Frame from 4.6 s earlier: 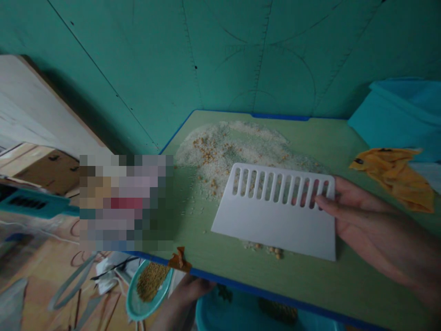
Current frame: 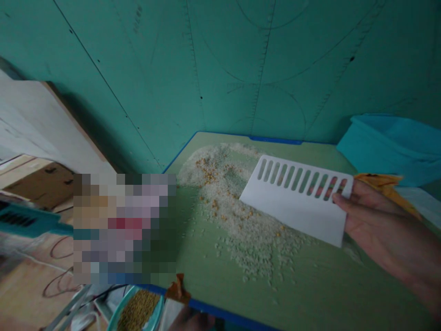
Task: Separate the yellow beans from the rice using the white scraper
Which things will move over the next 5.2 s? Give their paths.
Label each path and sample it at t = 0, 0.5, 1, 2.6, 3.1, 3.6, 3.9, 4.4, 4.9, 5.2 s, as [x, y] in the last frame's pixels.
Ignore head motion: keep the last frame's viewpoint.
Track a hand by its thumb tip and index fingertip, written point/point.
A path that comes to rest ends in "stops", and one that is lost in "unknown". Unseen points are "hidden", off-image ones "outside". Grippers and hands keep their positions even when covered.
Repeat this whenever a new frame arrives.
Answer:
white slotted plastic scraper: [298, 198] [307, 189] [296, 200] [289, 211] [282, 220] [275, 223] [269, 227] [267, 237] [266, 244] [267, 244]
teal rectangular plastic basin: hidden hidden hidden hidden hidden [224, 330] [228, 329] [228, 329] outside outside
pile of rice mixed with yellow beans: [234, 198] [238, 198] [232, 197] [226, 193] [227, 187] [226, 182] [230, 176] [234, 176] stops
right hand: [323, 187]/[323, 180] [331, 185]/[331, 174] [325, 189]/[322, 178] [323, 200]/[314, 187] [319, 206]/[309, 196] [311, 209]/[300, 196] [303, 212]/[294, 199] [297, 219]/[289, 203] [296, 224]/[286, 211] [296, 224]/[287, 208]

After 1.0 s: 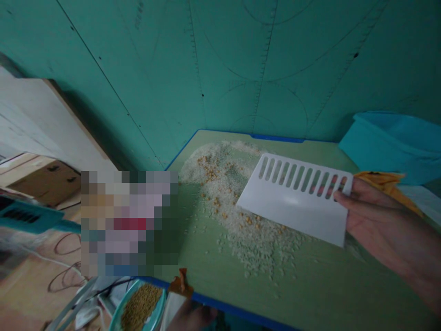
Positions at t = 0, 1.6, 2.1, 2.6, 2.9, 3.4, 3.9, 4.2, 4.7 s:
white slotted plastic scraper: [297, 198] [290, 208] [283, 217] [276, 220] [270, 224] [268, 234] [267, 240] [268, 240] [267, 254]
teal rectangular plastic basin: hidden hidden hidden [225, 324] [229, 323] [229, 323] [232, 327] [242, 330] outside
pile of rice mixed with yellow beans: [233, 195] [228, 190] [228, 184] [227, 180] [231, 174] [235, 174] [237, 175] [237, 175] [240, 181]
right hand: [326, 186]/[323, 176] [324, 197]/[315, 185] [320, 203]/[310, 193] [312, 206]/[301, 194] [304, 209]/[295, 196] [298, 216]/[290, 201] [297, 220]/[287, 208] [297, 221]/[288, 205] [298, 235]/[286, 214]

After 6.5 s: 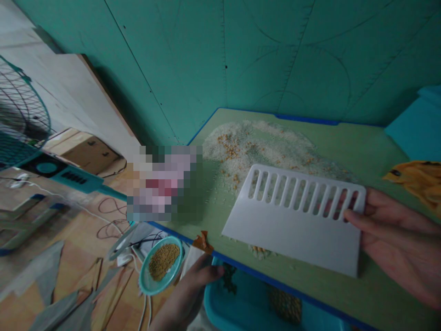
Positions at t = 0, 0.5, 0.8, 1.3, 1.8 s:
white slotted plastic scraper: [298, 218] [302, 217] [300, 222] [304, 222] [300, 227]

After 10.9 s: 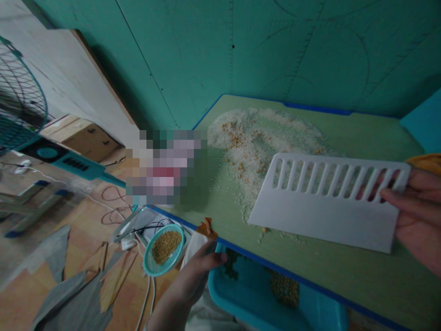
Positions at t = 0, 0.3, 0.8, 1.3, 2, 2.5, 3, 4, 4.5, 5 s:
white slotted plastic scraper: [329, 200] [325, 207] [319, 219] [355, 185] [331, 193] [320, 204] [324, 206] [310, 209] [331, 188] [328, 194]
teal rectangular plastic basin: [275, 292] [276, 292] [281, 292] [282, 297] [283, 297] [262, 275] [278, 290] [283, 293] stops
pile of rice mixed with yellow beans: [260, 150] [264, 149] [272, 150] [262, 156] [261, 151] [270, 144] [270, 146] [275, 144] [262, 142] [264, 142]
left hand: [226, 259]/[233, 236] [227, 257]/[234, 236] [231, 256]/[238, 237] [229, 258]/[236, 236] [231, 258]/[238, 240] [222, 255]/[225, 245] [229, 254]/[234, 239] [233, 255]/[237, 236] stops
right hand: [371, 190]/[365, 170] [367, 189]/[360, 170] [357, 201]/[344, 181] [393, 175]/[391, 163] [377, 180]/[374, 167] [371, 184]/[355, 171] [370, 189]/[356, 171] [357, 217]/[350, 194] [384, 195]/[386, 179] [378, 195]/[376, 178]

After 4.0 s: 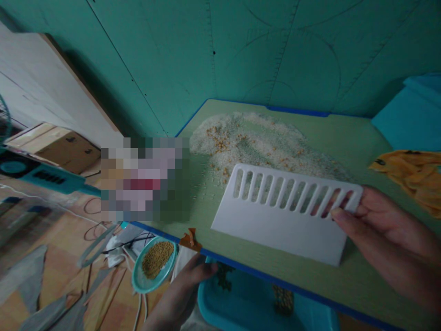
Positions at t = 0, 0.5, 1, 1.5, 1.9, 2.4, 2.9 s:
white slotted plastic scraper: [287, 211] [304, 190] [302, 196] [296, 208] [297, 213] hidden hidden
pile of rice mixed with yellow beans: [252, 150] [240, 148] [241, 148] [250, 149] [252, 149] hidden hidden
right hand: [327, 217]/[321, 195] [346, 195]/[349, 179] [341, 195]/[341, 178] [337, 200]/[330, 183] [336, 202]/[328, 182] unknown

